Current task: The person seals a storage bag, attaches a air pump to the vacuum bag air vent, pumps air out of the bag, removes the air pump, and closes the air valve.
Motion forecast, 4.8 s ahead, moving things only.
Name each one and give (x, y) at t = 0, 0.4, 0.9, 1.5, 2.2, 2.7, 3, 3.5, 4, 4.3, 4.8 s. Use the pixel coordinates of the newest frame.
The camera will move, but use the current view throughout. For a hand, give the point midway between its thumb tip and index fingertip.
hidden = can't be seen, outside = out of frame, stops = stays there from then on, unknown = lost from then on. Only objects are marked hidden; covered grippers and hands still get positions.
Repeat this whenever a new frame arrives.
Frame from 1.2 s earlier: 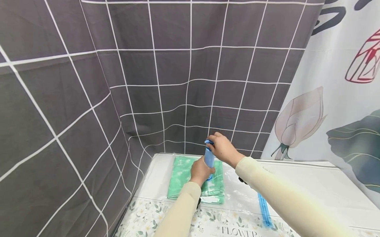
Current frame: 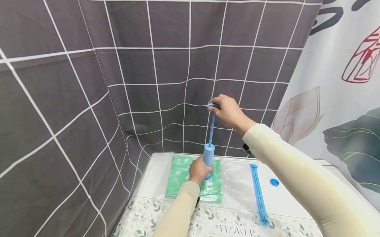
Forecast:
right hand: (211, 107) (208, 119) (208, 140) (207, 140) (213, 107) (209, 124) (207, 138) (206, 142) (207, 130) (209, 113) (206, 115)

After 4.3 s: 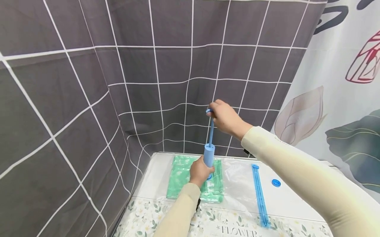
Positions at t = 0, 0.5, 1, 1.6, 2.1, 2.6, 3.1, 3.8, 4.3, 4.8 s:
right hand: (211, 113) (208, 115) (206, 143) (207, 140) (208, 122) (207, 119) (207, 137) (208, 143) stops

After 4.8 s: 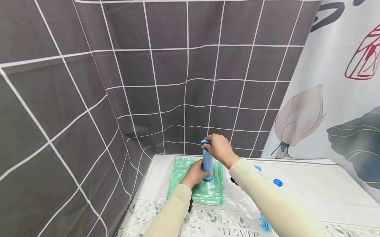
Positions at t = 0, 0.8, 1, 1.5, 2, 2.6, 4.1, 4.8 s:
left hand: (212, 168) (213, 169) (212, 169) (212, 169) (212, 162) stops
right hand: (206, 144) (210, 153) (211, 152) (212, 152) (211, 152) (210, 152) (212, 153) (209, 152)

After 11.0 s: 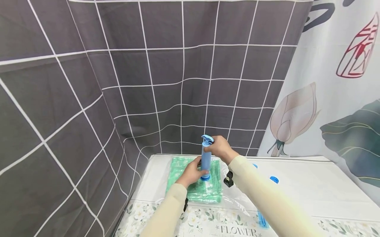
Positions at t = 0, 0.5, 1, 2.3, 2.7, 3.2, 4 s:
light blue hand air pump: (206, 159) (206, 159) (204, 158) (209, 153) (252, 143) (294, 174) (293, 181)
left hand: (209, 164) (209, 165) (209, 167) (181, 175) (184, 178) stops
right hand: (209, 150) (209, 151) (205, 156) (212, 152) (256, 142) (299, 174) (298, 181)

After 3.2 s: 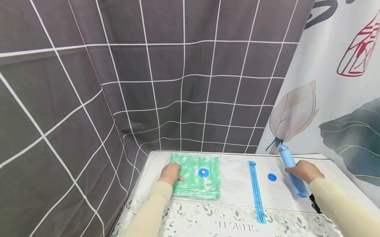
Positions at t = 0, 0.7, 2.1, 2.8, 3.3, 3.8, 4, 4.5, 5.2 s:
light blue hand air pump: (293, 171) (291, 178) stops
round blue valve cap: (272, 177) (272, 177) hidden (210, 172) (204, 173) stops
right hand: (297, 171) (295, 179) unknown

